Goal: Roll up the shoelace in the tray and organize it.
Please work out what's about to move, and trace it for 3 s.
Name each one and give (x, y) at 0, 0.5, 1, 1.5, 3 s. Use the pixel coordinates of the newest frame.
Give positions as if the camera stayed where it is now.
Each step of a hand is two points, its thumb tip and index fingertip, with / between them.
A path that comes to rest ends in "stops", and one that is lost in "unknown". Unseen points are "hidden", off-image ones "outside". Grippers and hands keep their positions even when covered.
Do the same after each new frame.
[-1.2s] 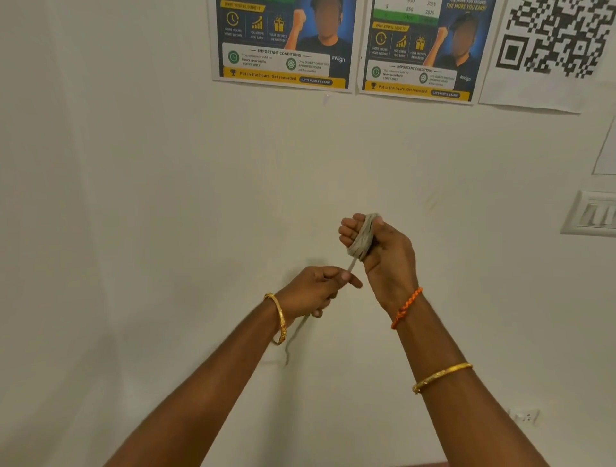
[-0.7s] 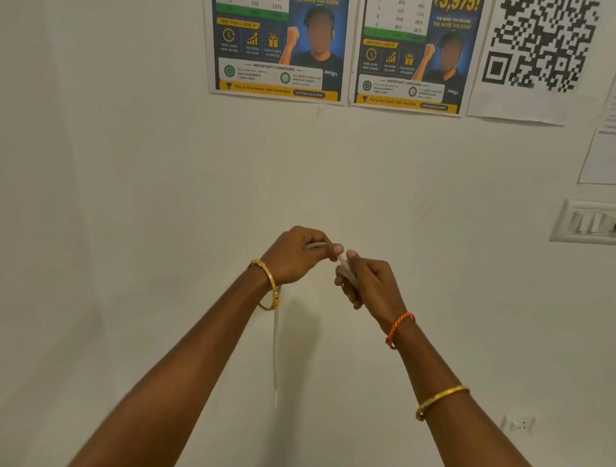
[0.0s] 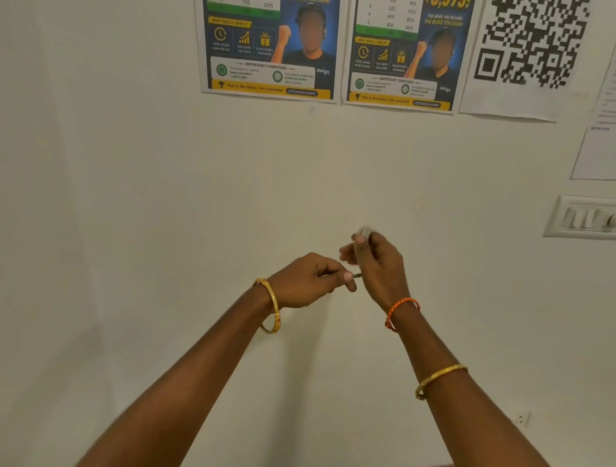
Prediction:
grey shoelace: (364, 241) (362, 278) (368, 276) (387, 322) outside
left hand: (352, 270)/(354, 287) (344, 265)/(351, 267) (361, 272)/(367, 279) (379, 317)/(382, 330) outside
right hand: (361, 233)/(349, 246) (370, 245)/(356, 279) (370, 251)/(365, 268) (380, 317)/(375, 321) outside

